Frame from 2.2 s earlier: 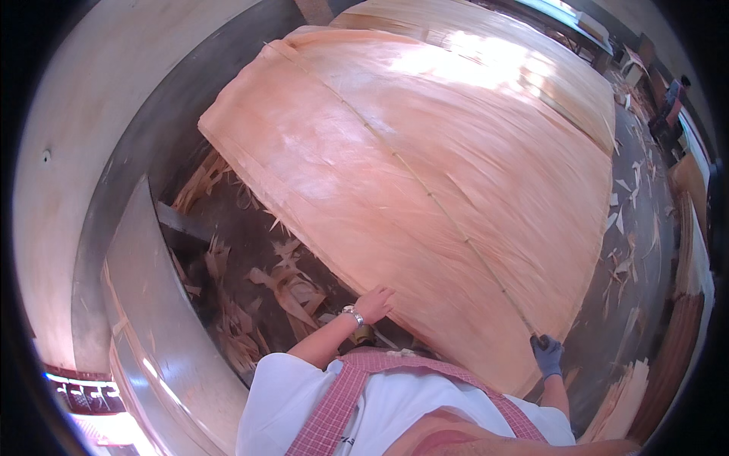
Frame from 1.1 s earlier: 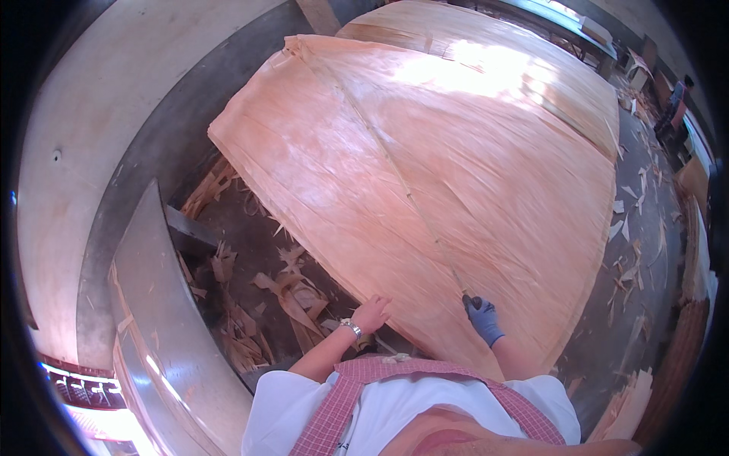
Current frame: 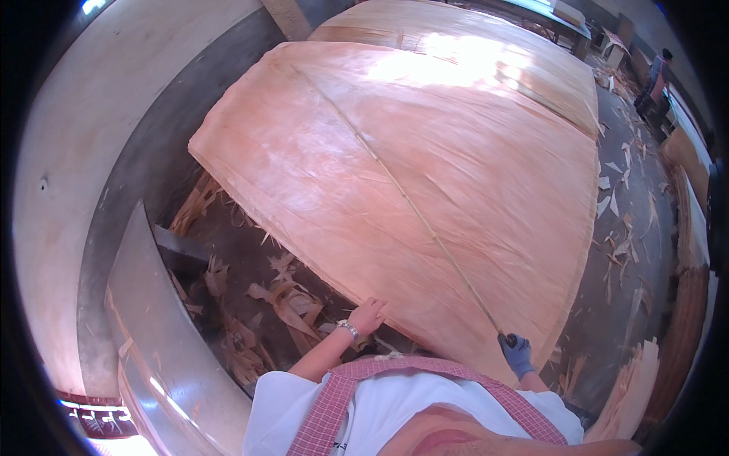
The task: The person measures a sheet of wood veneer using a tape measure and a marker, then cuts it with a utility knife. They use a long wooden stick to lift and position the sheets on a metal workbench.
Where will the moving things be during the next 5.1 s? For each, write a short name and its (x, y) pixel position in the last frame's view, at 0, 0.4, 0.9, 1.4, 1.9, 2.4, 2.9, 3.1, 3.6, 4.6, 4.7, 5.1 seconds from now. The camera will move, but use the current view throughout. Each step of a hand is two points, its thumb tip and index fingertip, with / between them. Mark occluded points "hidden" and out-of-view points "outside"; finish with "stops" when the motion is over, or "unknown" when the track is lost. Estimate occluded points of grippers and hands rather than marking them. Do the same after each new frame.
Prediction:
long bamboo stick: (393, 180) (390, 161) (381, 164) (364, 167) (359, 168) (359, 160) (378, 178) (390, 172) (377, 103) (311, 224) (310, 225) (300, 200)
large wrinkled veneer sheet: (401, 180) (400, 178) (395, 179) (393, 185) (395, 185) (397, 184) (395, 184) (397, 183) (402, 174) (385, 185) stops
small dark utility knife: (510, 340) (494, 298) (480, 289) (455, 296) (437, 279) (429, 281) (474, 333) (486, 338) (464, 186) (457, 301) (460, 303) (428, 279)
right hand: (499, 337)/(507, 343) (484, 294)/(492, 306) (467, 286)/(470, 300) (443, 292)/(445, 307) (424, 278)/(425, 293) (417, 278)/(424, 288) (463, 332)/(471, 336) (476, 336)/(483, 341) (453, 189)/(464, 190) (449, 305)/(459, 307) (450, 306)/(459, 308) (420, 282)/(430, 289)

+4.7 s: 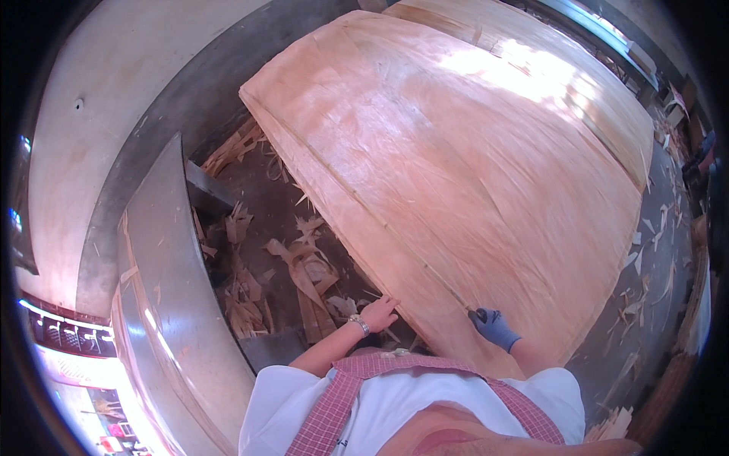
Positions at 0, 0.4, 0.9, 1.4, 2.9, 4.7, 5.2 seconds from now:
long bamboo stick: (355, 196) (352, 169) (412, 155) (457, 145) (461, 156) (439, 187) (399, 276)
small dark utility knife: (481, 315) (458, 282) (486, 291) (489, 288) (515, 335) hidden (460, 383)
left hand: (395, 316)/(398, 302) (401, 319)/(404, 304) (408, 317)/(412, 301) (414, 302)/(420, 287) (408, 285)/(417, 265) unknown
right hand: (471, 315)/(478, 319) (450, 283)/(457, 293) (477, 289)/(482, 294) (482, 283)/(477, 295) (510, 332)/(516, 338) (468, 328)/(469, 335) (450, 386)/(456, 383)

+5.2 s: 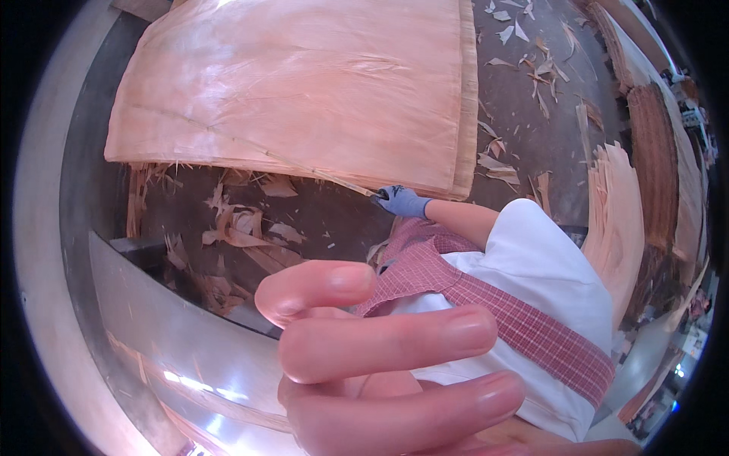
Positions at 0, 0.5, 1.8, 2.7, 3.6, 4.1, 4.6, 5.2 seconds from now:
long bamboo stick: (245, 142) (308, 130) (306, 132) (337, 123) (309, 131) (255, 277) (300, 432) (262, 425)
narrow veneer scrap strip: (188, 393) (188, 393) (188, 393) (188, 393) (188, 393) (188, 393) (188, 393) (272, 454)
small dark utility knife: (383, 194) (414, 200) (446, 149) (445, 203) (419, 169) (399, 245) (390, 370) hidden
left hand: outside/(477, 453) (417, 184)/(398, 180) (407, 215)/(409, 216) (418, 198)/(422, 197) (418, 264)/(420, 259) (448, 350)/(446, 343) (444, 418)/(440, 413) (411, 451)/(408, 447)
right hand: (374, 202)/(383, 198) (412, 199)/(409, 196) (438, 151)/(444, 150) (445, 215)/(436, 213) (409, 177)/(413, 182) (390, 257)/(399, 253) (386, 381)/(389, 373) (347, 440)/(343, 436)

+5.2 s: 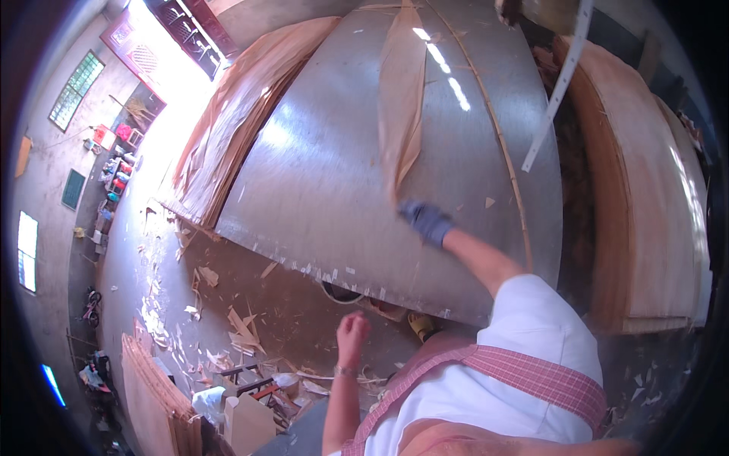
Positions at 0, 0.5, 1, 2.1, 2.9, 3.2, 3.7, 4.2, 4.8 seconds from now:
long bamboo stick: (492, 114) (479, 98) (408, 98) (218, 129) (210, 153) (210, 152) (212, 147) (213, 132) (210, 140)
narrow veneer scrap strip: (401, 103) (302, 203) (191, 329) hidden hidden hidden hidden hidden hidden
large torn veneer sheet: (241, 108) (241, 108) (241, 108) (241, 108) (215, 159) (217, 158) (217, 150) (219, 138) (224, 147)
left hand: (361, 314)/(362, 310) (249, 348)/(244, 344) (178, 394)/(166, 393) (176, 226)/(176, 224) (180, 172)/(182, 173) (182, 176)/(184, 178) (184, 178)/(184, 178) (186, 183)/(188, 184) (192, 192)/(193, 189)
right hand: (405, 220)/(407, 215) (518, 227)/(533, 225) (412, 208)/(423, 207) (221, 190)/(224, 196) (208, 194)/(214, 196) (208, 195)/(213, 198) (207, 196)/(212, 198) (206, 196)/(211, 198) (200, 203)/(206, 205)

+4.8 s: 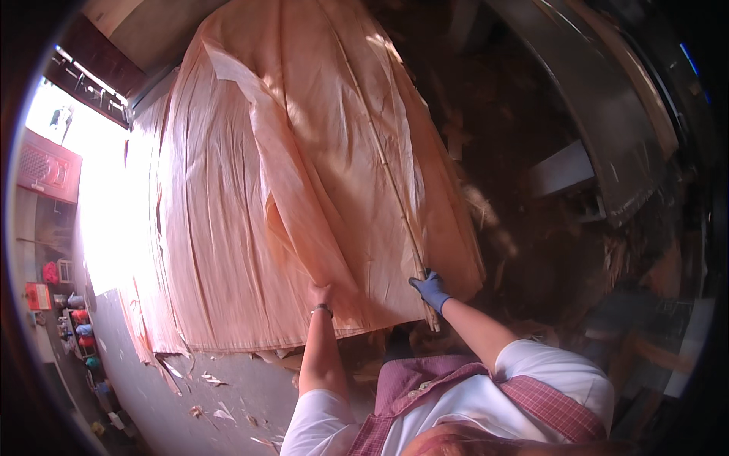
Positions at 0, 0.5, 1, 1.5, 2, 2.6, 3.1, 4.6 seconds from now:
long bamboo stick: (376, 142) (377, 165) (426, 169) (394, 180) (383, 187) (488, 120) (599, 86) outside
large torn veneer sheet: (302, 171) (320, 178) (354, 171) (335, 195) (342, 186) (375, 149) (436, 118) outside
left hand: (329, 283)/(319, 278) (382, 278)/(386, 277) (391, 278)/(391, 280) (339, 300)/(328, 294) (394, 284)/(391, 276) (427, 264)/(421, 261) (512, 202)/(509, 203) outside
right hand: (407, 279)/(418, 273) (414, 305)/(417, 302) (458, 300)/(459, 300) (420, 278)/(429, 267) (407, 304)/(415, 300) (529, 267)/(532, 267) (616, 175)/(619, 177) unknown

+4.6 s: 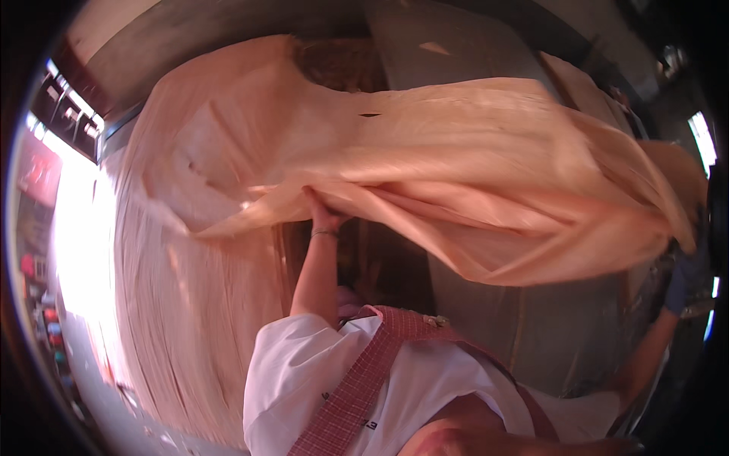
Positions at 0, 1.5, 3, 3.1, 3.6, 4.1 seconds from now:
large torn veneer sheet: (421, 165) (449, 55) (445, 3) (441, 2) (434, 4) (451, 16)
small dark utility knife: hidden hidden (378, 13) (373, 12) (357, 6) (378, 9)
left hand: (304, 187)/(336, 179) (372, 39)/(377, 43) outside outside outside/(467, 1) (480, 15)/(479, 17)
right hand: (686, 235)/(700, 217) (493, 70)/(503, 66) (376, 14)/(382, 14) (371, 12)/(377, 12) (355, 6)/(358, 7) (375, 7)/(378, 9)

